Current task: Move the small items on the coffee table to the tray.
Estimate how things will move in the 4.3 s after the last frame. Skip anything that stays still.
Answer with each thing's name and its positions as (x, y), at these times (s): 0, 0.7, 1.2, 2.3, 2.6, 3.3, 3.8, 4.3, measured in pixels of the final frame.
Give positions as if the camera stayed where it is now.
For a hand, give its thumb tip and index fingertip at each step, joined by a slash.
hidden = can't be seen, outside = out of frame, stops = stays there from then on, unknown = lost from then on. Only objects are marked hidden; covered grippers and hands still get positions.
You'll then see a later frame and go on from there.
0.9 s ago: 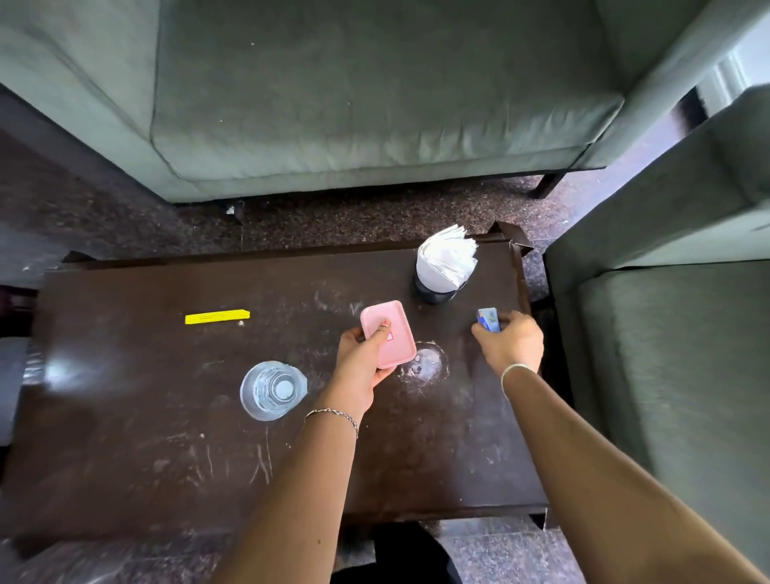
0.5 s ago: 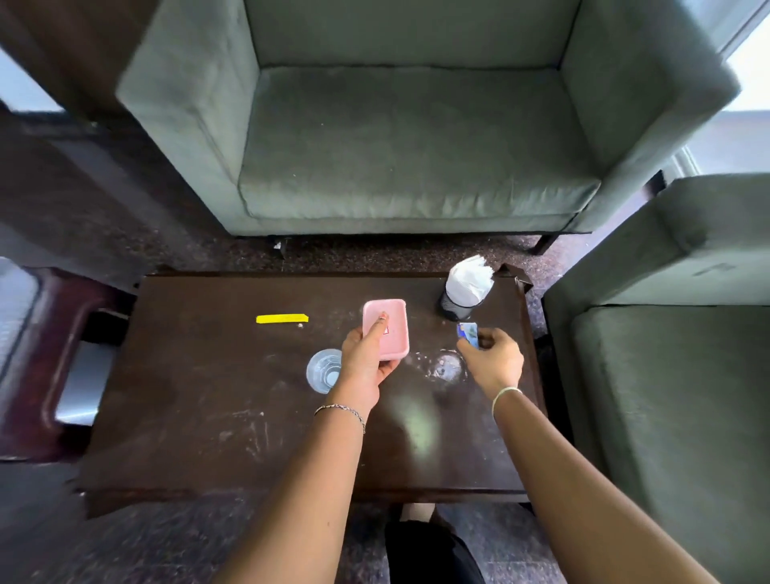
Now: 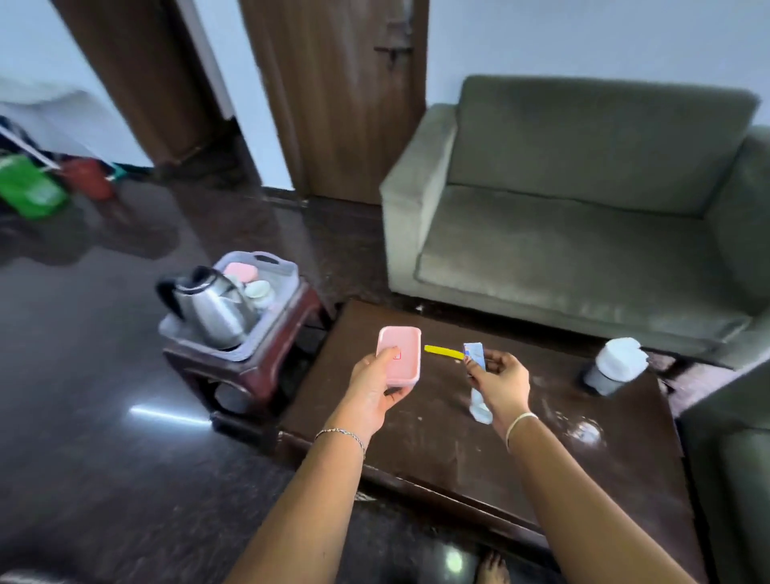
pink plastic box: (399, 355) (190, 308) (181, 224) (261, 270) (266, 267) (270, 277) stops
small blue and white packet: (474, 355) (281, 295) (269, 251) (289, 278) (284, 277) (288, 285) stops
left hand: (400, 352)/(396, 355) (191, 304)/(192, 315) (180, 225)/(178, 228) (255, 263)/(253, 263) (262, 262)/(253, 264) (261, 274)/(258, 270) (256, 271)/(255, 268) (276, 239)/(278, 239)
right hand: (465, 361)/(477, 357) (278, 294)/(282, 289) (265, 248)/(268, 246) (279, 278)/(287, 271) (281, 271)/(286, 269) (289, 281)/(291, 278) (295, 278)/(292, 278) (298, 264)/(300, 268)

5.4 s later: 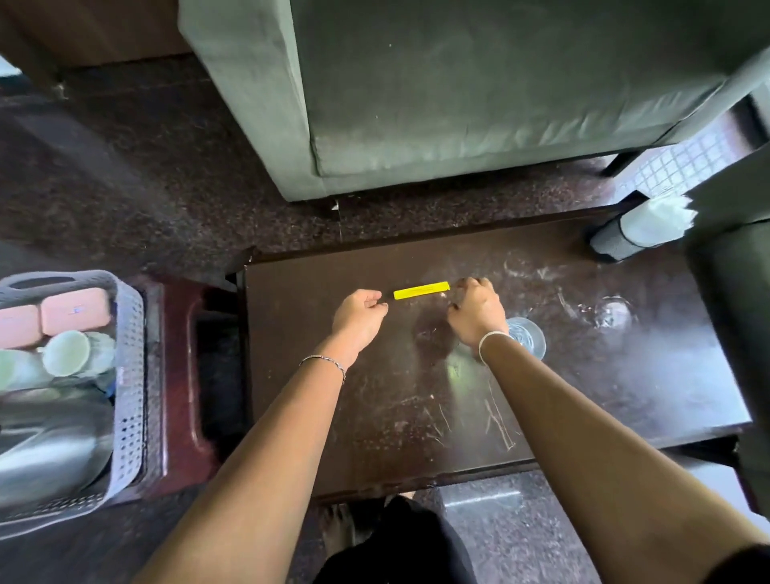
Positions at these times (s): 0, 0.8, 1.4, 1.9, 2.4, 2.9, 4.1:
yellow stick: (421, 290) (408, 279) (202, 271) outside outside outside (111, 319)
left hand: (384, 303)/(381, 295) (370, 315)/(365, 306) (142, 263)/(126, 260) outside outside outside (5, 337)/(17, 331)
right hand: (454, 303)/(461, 288) (426, 298)/(424, 295) (227, 284)/(228, 280) outside outside outside/(7, 334) (105, 334)/(108, 329)

